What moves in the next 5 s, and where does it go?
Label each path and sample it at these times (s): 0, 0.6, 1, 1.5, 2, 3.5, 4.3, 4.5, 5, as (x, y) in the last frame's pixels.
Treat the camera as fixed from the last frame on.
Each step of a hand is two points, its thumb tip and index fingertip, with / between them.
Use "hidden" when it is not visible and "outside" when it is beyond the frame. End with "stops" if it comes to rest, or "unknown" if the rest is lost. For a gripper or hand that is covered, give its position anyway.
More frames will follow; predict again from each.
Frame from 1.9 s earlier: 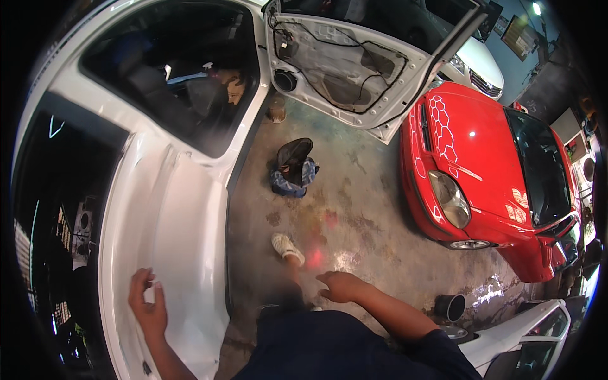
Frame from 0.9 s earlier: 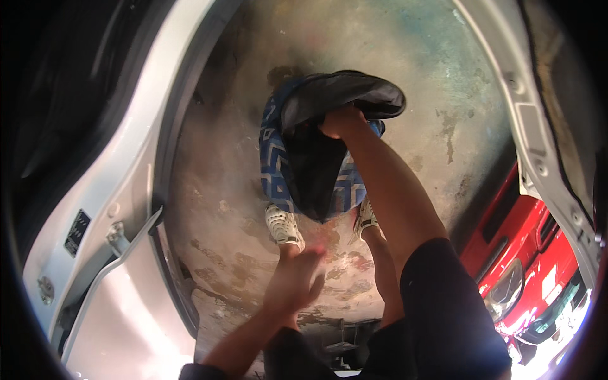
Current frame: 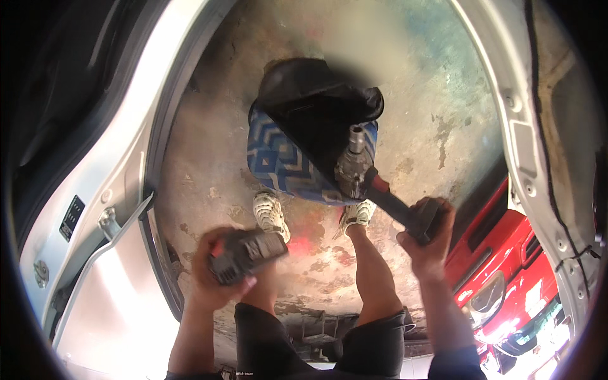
cordless impact wrench: (366, 180) (331, 356) outside hidden hidden outside outside outside outside
black 18V battery pack: (247, 255) outside hidden outside outside hidden outside outside outside
dented white rear car door: (114, 304) (114, 304) (114, 304) (114, 304) (114, 304) (82, 336) outside outside outside
silver socket: (356, 140) (314, 287) hidden hidden hidden outside outside outside outside
left hand: (253, 275)/(231, 230) outside unknown
right hand: (400, 232)/(434, 196) outside/(428, 319) unknown

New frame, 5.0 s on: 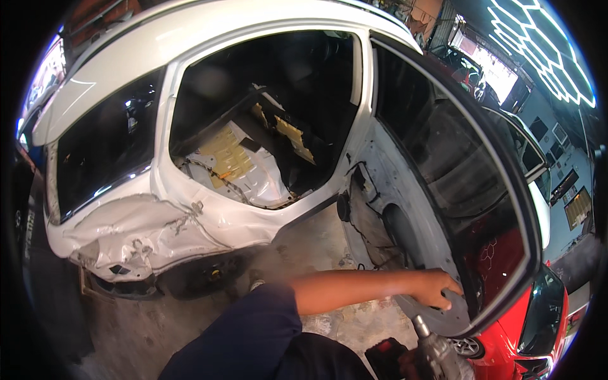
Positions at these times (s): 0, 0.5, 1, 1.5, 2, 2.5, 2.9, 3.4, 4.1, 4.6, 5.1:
cordless impact wrench: (439, 359) (306, 223) (306, 204) (335, 173) (341, 169) (333, 172) (300, 180) (281, 185) (274, 171) (258, 180) (241, 179)
black 18V battery pack: (385, 358) (358, 274) (337, 213) (323, 176) (332, 172) (323, 189) (296, 196) (276, 205) (265, 199) (286, 170) (265, 164)
silver socket: (420, 326) (293, 213) (295, 193) (342, 166) (351, 163) (337, 162) (291, 172) (265, 182) (254, 179) (236, 191) (220, 203)
left hand: (444, 308)/(460, 288) (296, 201)/(304, 207) (301, 188)/(305, 191) (259, 167)/(246, 168) (261, 169)/(248, 170) (268, 168)/(253, 167) (268, 166)/(255, 169) (257, 173)/(263, 174) (239, 172)/(242, 171) (223, 191)/(222, 195) (217, 202)/(215, 204)
right hand: (415, 344)/(433, 335) (298, 243)/(311, 222) (298, 223)/(301, 212) (329, 178)/(334, 172) (336, 172)/(343, 166) (327, 177)/(333, 171) (298, 190)/(298, 184) (279, 200)/(277, 197) (274, 182)/(273, 183) (270, 183)/(265, 175) (250, 180)/(246, 174)

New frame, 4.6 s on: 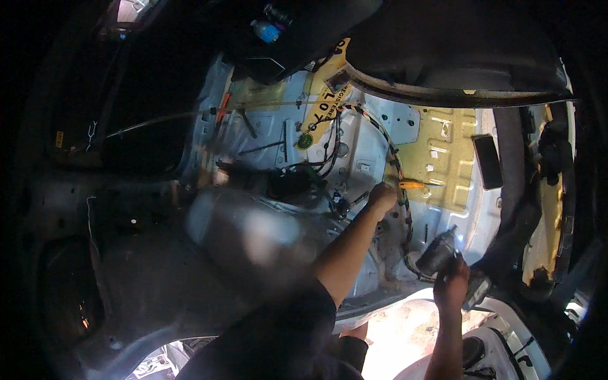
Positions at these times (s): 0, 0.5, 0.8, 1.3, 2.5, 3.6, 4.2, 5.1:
cordless impact wrench: (441, 256) (431, 211) (423, 210) (423, 205) (433, 209) stops
black 18V battery pack: (477, 292) (479, 229) stops
T-handle socket wrench: (264, 147) (264, 147) (264, 147) (290, 149) (510, 360) (516, 361) (509, 372) (504, 360)
silver socket: (406, 225) (375, 209) hidden hidden hidden hidden hidden hidden
left hand: (398, 190)/(395, 190) (373, 206)/(369, 203) (293, 168)/(287, 163) (285, 157)/(281, 151) (458, 330)/(461, 326) (478, 345)/(489, 339) (483, 357)/(491, 347) (466, 335)/(464, 336)
right hand: (449, 272)/(459, 253) (443, 219)/(446, 202) (438, 213)/(442, 196) (439, 213)/(441, 188) (497, 342)/(496, 334) (503, 343)/(505, 329) (462, 334)/(468, 325) (488, 336)/(481, 339)

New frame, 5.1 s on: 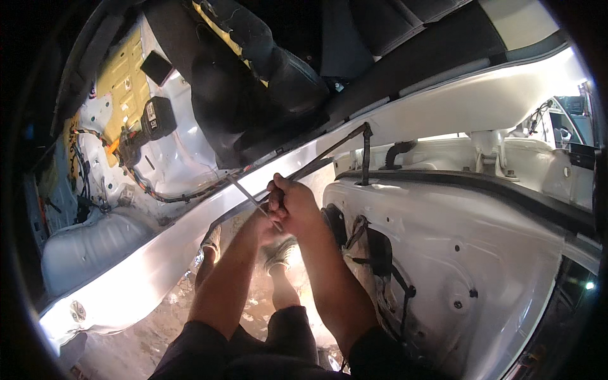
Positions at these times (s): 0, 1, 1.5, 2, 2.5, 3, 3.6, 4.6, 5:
left hand: (278, 202)/(282, 204) (243, 186)/(233, 183) (245, 206)/(247, 208) (254, 218)/(236, 180) (258, 184)/(272, 187) (268, 204)/(261, 179) (253, 181)/(276, 203) (257, 187)/(268, 208) (262, 206)/(256, 203)
right hand: (281, 176)/(271, 187) (284, 172)/(274, 180) (292, 171)/(278, 170) (288, 171)/(278, 176) (295, 171)/(283, 171) (299, 173)/(288, 171) (306, 168)/(296, 165) (305, 168)/(299, 169) (302, 168)/(295, 171)

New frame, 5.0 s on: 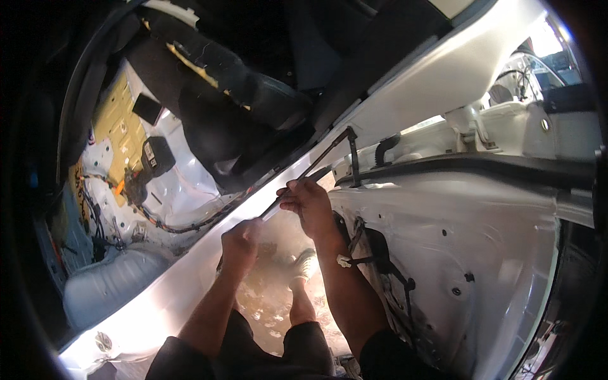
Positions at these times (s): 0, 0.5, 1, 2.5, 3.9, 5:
T-handle socket wrench: (304, 175) (300, 174) (298, 173) (294, 179) (293, 174) (291, 167)
left hand: (262, 224)/(257, 223) (242, 211)/(254, 230) (262, 226)/(257, 223) (254, 223)/(254, 228) (250, 222)/(258, 228) (326, 150)/(322, 145)
right hand: (293, 182)/(288, 186) (292, 178)/(280, 179) (294, 178)/(281, 178) (296, 179)/(287, 179) (295, 174)/(286, 169) (285, 176)/(288, 170)

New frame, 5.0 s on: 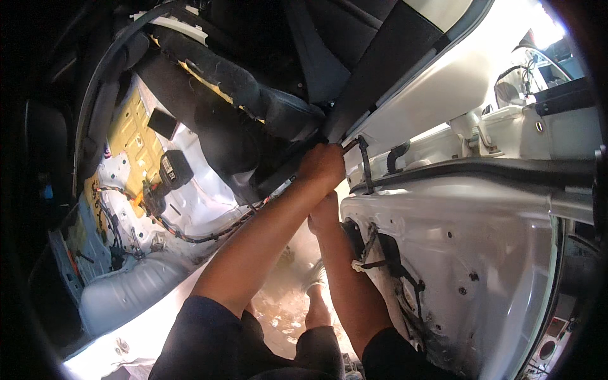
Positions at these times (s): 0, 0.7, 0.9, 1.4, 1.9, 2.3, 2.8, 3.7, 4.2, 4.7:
dented white rear car door: (485, 266) (485, 266) (485, 266) (485, 266) (485, 266) (485, 266) (485, 266) (448, 353) (188, 331) (139, 234)
T-handle socket wrench: (309, 177) (309, 180) (302, 186) (293, 241) (291, 269) (325, 333) (326, 375) outside outside outside
left hand: (342, 160)/(338, 155) (356, 152)/(354, 147) (359, 149)/(354, 143) (333, 147)/(331, 155) (278, 275)/(274, 267) (248, 294)/(244, 277) unknown
right hand: (304, 186)/(306, 180) (304, 182)/(305, 183) (299, 174)/(300, 182) (302, 233)/(305, 226) (284, 262)/(273, 265) (313, 323)/(308, 326) outside outside outside outside

